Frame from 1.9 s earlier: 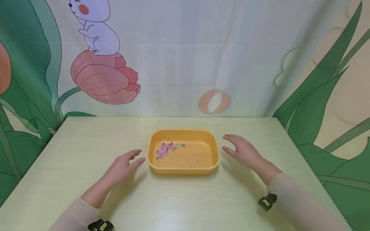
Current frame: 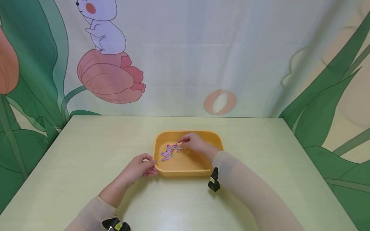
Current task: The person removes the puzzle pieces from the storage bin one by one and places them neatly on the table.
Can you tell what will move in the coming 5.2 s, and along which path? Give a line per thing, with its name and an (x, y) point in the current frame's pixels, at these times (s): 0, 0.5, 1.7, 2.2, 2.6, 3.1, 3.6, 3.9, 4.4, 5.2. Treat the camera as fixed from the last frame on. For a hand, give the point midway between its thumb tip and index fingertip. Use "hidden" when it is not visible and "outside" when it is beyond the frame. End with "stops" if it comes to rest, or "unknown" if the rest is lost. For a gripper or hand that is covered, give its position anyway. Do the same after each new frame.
small purple puzzle piece: hidden (188, 147) (186, 149) (189, 148) (194, 143) (202, 142) (211, 141) (217, 140) (226, 141) (238, 144)
right hand: (180, 142) (188, 144) (186, 147) (189, 144) (194, 141) (202, 139) (211, 138) (215, 137) (224, 138) (235, 141)

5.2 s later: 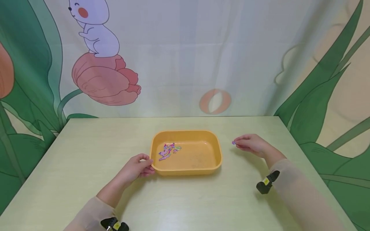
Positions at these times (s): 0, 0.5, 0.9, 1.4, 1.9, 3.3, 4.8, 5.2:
right hand: (230, 139) (235, 143) (232, 143) (234, 142) (232, 138) (196, 130) (179, 144) (179, 147)

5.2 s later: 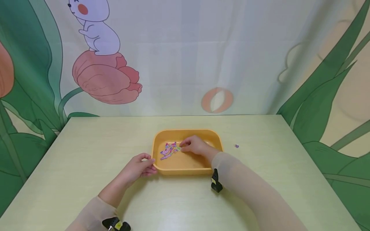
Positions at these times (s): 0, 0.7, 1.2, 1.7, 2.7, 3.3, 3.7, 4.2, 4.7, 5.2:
small green puzzle piece: (179, 148) (179, 149) (178, 146) (178, 146) (190, 143) (197, 140) (202, 139) (208, 139) (218, 139) (225, 141)
right hand: (181, 146) (181, 147) (180, 145) (180, 144) (190, 141) (198, 139) (202, 138) (208, 138) (217, 138) (223, 138)

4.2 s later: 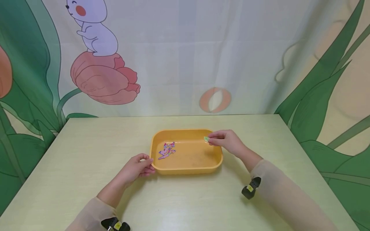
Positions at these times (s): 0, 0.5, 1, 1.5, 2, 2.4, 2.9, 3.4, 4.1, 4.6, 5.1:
small green puzzle piece: (206, 139) (216, 139) (223, 141) (232, 141) (239, 142) (241, 144) stops
right hand: (206, 137) (215, 137) (221, 138) (230, 139) (236, 140) (238, 142) (237, 143) (237, 142) (236, 143) (237, 141) (229, 136)

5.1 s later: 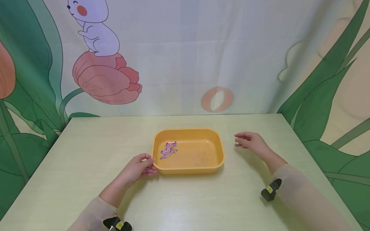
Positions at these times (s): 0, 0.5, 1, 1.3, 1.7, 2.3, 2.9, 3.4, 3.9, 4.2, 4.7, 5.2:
right hand: (231, 135) (217, 134) (201, 133) (194, 133) (186, 135) (178, 139) (178, 147) (177, 149) (178, 153) (178, 154) (178, 154) (179, 151)

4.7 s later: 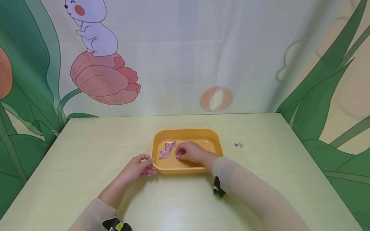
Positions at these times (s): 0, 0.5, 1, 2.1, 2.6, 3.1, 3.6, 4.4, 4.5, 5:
small pink puzzle piece: (178, 155) (178, 154) (184, 151) (205, 140) (213, 139) (219, 140) (224, 141) (233, 142) (235, 142) (240, 142)
right hand: (177, 154) (178, 150) (184, 146) (204, 137) (211, 137) (216, 137) (222, 137) (231, 138) (232, 138) (238, 138)

